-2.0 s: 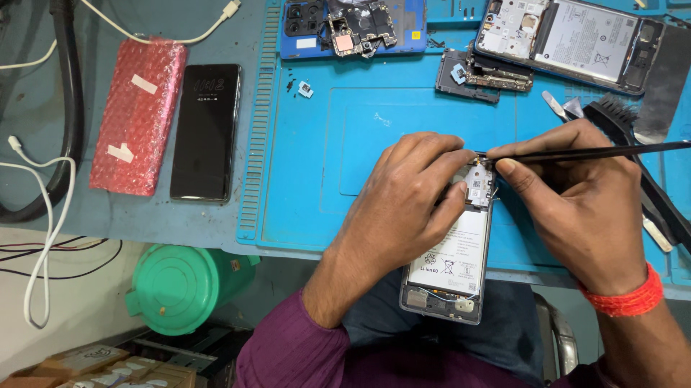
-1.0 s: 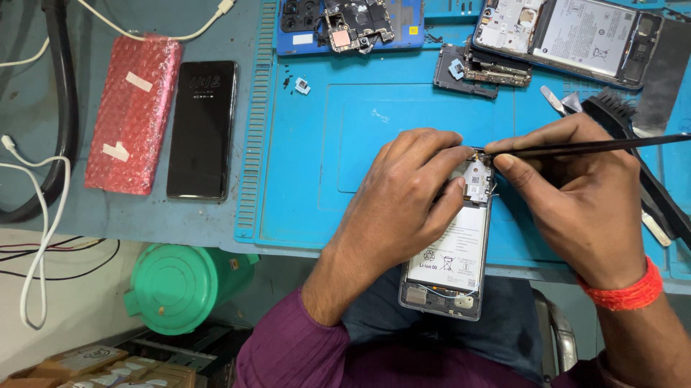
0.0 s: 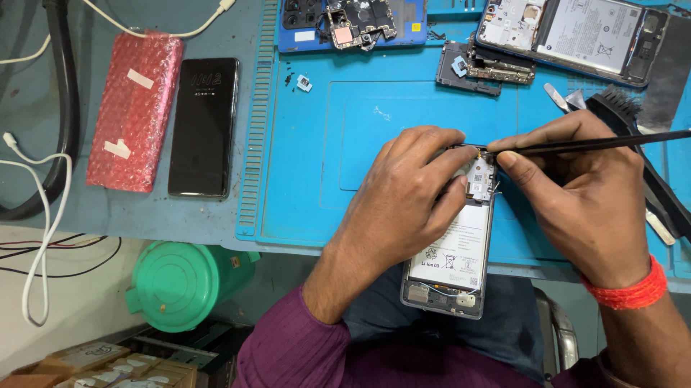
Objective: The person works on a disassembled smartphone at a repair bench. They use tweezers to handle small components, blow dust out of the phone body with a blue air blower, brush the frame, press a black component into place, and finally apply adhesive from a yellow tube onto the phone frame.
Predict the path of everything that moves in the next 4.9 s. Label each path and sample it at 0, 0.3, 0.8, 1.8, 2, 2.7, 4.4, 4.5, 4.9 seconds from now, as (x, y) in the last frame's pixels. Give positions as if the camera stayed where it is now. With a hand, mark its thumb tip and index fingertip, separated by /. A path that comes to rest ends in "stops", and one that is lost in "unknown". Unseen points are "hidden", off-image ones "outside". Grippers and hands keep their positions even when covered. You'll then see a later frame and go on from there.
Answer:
black metal tweezers: (588, 143) (588, 142) (592, 155) (514, 170) (508, 178) stops
yellow adhesive tube: hidden hidden hidden hidden hidden hidden (675, 372) (610, 336) (601, 329)
small white tube cap: hidden hidden hidden hidden hidden hidden hidden (618, 262) (603, 255)
left hand: (464, 181)/(471, 152) (463, 181)/(472, 152) (462, 181)/(469, 147) (458, 188)/(471, 154) (455, 189)/(467, 158) outside (673, 352)/outside (626, 320)/(626, 312) (608, 317)/(618, 317)
right hand: (507, 153)/(520, 146) (507, 153)/(520, 145) (510, 163)/(531, 146) (540, 204)/(551, 167) (596, 270)/(611, 258) outside outside outside outside

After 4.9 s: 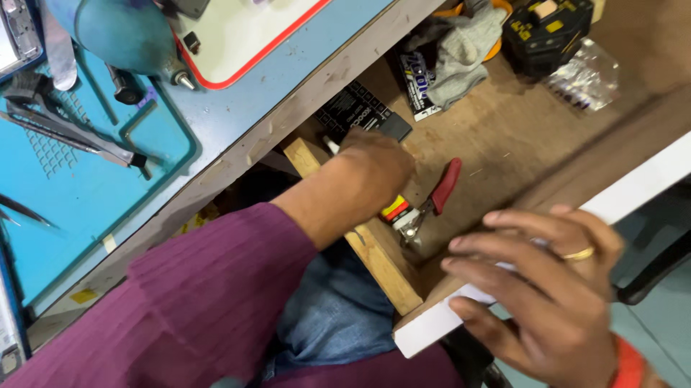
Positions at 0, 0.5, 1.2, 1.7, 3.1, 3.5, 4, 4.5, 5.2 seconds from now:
wooden drawer with white front: (507, 172) (568, 83) hidden hidden hidden hidden hidden hidden hidden
yellow adhesive tube: (393, 205) (384, 160) (14, 303) outside outside outside outside (14, 151) (32, 109)
small white tube cap: (331, 144) hidden hidden hidden outside outside outside outside outside
left hand: (383, 192)/(402, 181) (368, 201)/(355, 151) (0, 342)/(19, 234) outside outside outside outside outside outside
right hand: (442, 292)/(450, 263) (428, 233)/(457, 160) (290, 91)/outside (68, 101)/outside (17, 124)/(42, 128) (29, 117)/(53, 117) (14, 129)/(28, 121) (21, 123)/(32, 120) (40, 70)/(52, 75)

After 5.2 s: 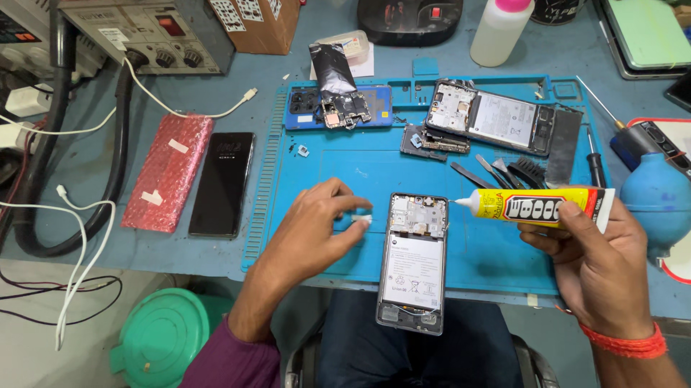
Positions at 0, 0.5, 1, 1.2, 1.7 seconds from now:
black metal tweezers: (474, 179) (499, 199) (433, 162) (390, 161) (380, 160)
yellow adhesive tube: (534, 207) (599, 194) (622, 199) (582, 198) (559, 201)
left hand: (366, 221)/(368, 208) (479, 204)/(492, 179) (439, 173)/(441, 157) (399, 164)/(394, 150) (392, 173)/(392, 157)
right hand: (574, 206)/(557, 199) (643, 201)/(607, 189) (670, 203)/(629, 197) (626, 207)/(602, 193) (601, 208)/(583, 210)

